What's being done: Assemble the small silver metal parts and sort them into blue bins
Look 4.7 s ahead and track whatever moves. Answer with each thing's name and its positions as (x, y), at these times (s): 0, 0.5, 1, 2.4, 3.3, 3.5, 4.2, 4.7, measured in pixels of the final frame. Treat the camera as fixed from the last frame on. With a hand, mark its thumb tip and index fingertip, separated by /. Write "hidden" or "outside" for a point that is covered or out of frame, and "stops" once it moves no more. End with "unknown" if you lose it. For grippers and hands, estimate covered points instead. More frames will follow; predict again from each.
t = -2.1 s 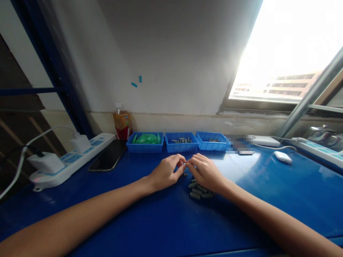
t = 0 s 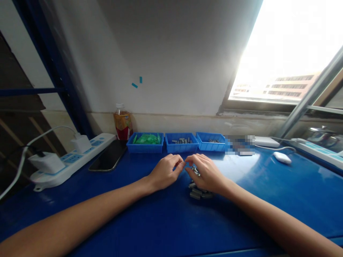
left hand: (186, 163)/(183, 169) (189, 176)/(197, 163) (188, 175)/(189, 169) (186, 168)/(185, 167) (186, 167)/(185, 166) (185, 164)/(184, 167) (186, 165)/(184, 166) (192, 180)/(185, 176)
right hand: (187, 167)/(185, 164) (207, 140)/(208, 139) (189, 168)/(188, 169) (188, 164)/(189, 170) (188, 164)/(188, 169) (187, 167)/(186, 165) (188, 164)/(187, 166) (191, 158)/(190, 161)

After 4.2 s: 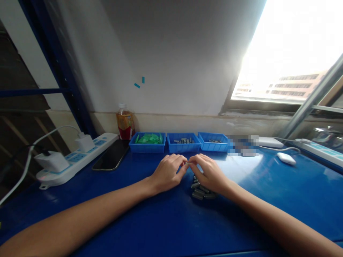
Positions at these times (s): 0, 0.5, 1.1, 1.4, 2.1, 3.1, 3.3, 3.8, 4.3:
left hand: (189, 165)/(187, 166) (195, 180)/(187, 177) (191, 181)/(192, 178) (187, 164)/(185, 167) (187, 164)/(186, 165) (186, 162)/(185, 166) (187, 164)/(186, 164) (187, 164)/(186, 167) (187, 165)/(186, 170)
right hand: (191, 164)/(189, 166) (194, 158)/(193, 161) (191, 162)/(190, 156) (188, 172)/(188, 166) (190, 165)/(188, 166) (190, 166)/(189, 164) (191, 163)/(189, 165) (192, 163)/(194, 171) (192, 165)/(194, 173)

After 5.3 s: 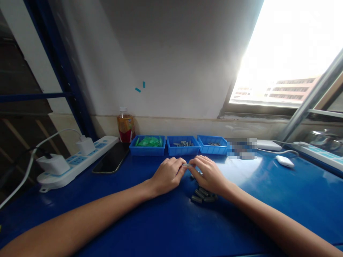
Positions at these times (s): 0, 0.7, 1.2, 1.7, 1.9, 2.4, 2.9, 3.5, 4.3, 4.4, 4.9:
small silver metal part: hidden hidden hidden hidden (190, 174) (182, 162) (188, 166) stops
left hand: (186, 166)/(186, 168) (186, 165)/(186, 168) (190, 182)/(196, 175) (189, 182)/(192, 180) (189, 182)/(188, 179) (185, 162)/(185, 162) (192, 167)/(187, 162) (190, 166)/(190, 167) (188, 163)/(187, 168) (188, 163)/(187, 167) (189, 163)/(185, 165)
right hand: (189, 168)/(189, 167) (189, 169)/(189, 165) (196, 146)/(198, 141) (193, 169)/(192, 168) (192, 172)/(192, 171) (190, 169)/(192, 164) (190, 166)/(189, 168) (189, 169)/(189, 169) (191, 167)/(190, 170) (189, 170)/(188, 170) (190, 167)/(188, 168)

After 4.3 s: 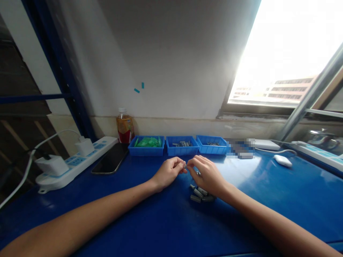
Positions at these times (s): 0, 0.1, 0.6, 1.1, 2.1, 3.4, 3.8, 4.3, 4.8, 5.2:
left hand: (186, 163)/(186, 168) (187, 163)/(185, 167) (187, 163)/(183, 165) (188, 164)/(186, 166) (187, 163)/(187, 169) (187, 165)/(182, 167) (188, 166)/(185, 172) (188, 172)/(187, 170) (185, 166)/(186, 176) (199, 208)/(201, 204)
right hand: (189, 167)/(188, 170) (187, 170)/(187, 170) (188, 167)/(187, 168) (188, 168)/(187, 165) (188, 166)/(187, 167) (185, 171)/(185, 169) (187, 171)/(185, 170) (187, 168)/(189, 175) (188, 169)/(187, 169) (209, 146)/(210, 142)

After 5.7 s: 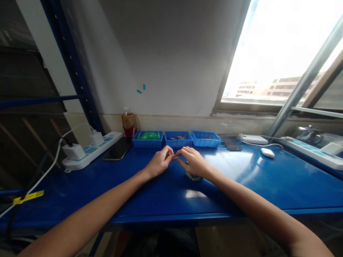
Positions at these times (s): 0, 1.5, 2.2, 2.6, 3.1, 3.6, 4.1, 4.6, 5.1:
silver metal sleeve: (175, 156) (180, 139) hidden hidden hidden hidden hidden hidden hidden
silver metal sleeve: hidden hidden hidden hidden hidden hidden hidden (181, 170) (174, 155)
left hand: (176, 155)/(173, 156) (178, 156)/(179, 156) (186, 181)/(188, 178) (175, 157)/(174, 160) (175, 158)/(177, 156) (174, 154)/(173, 162) (189, 179)/(197, 174) (181, 170)/(180, 169) (174, 153)/(174, 162)
right hand: (177, 160)/(176, 158) (181, 141)/(181, 140) (181, 156)/(178, 153) (178, 159)/(177, 153) (178, 155)/(179, 158) (177, 158)/(176, 157) (190, 142)/(191, 140) (187, 153)/(188, 159) (176, 158)/(175, 157)

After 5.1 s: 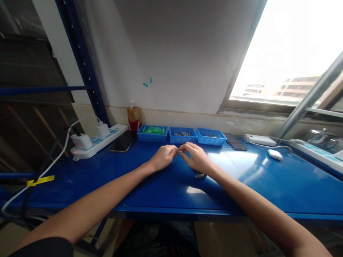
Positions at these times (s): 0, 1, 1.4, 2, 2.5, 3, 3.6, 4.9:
pile of small silver metal parts: (200, 175) (200, 175) (200, 175) (195, 170) (185, 152) (183, 155) stops
left hand: (179, 148)/(178, 157) (181, 151)/(180, 149) (179, 147)/(180, 151) (178, 149)/(177, 146) (174, 149)/(174, 146) (175, 156)/(176, 153) (179, 156)/(180, 151) (180, 152)/(179, 148)
right hand: (180, 153)/(179, 152) (183, 149)/(183, 152) (182, 147)/(182, 147) (192, 183)/(190, 155) (176, 150)/(178, 150) (194, 150)/(188, 152) (188, 152)/(185, 152) (180, 147)/(179, 151)

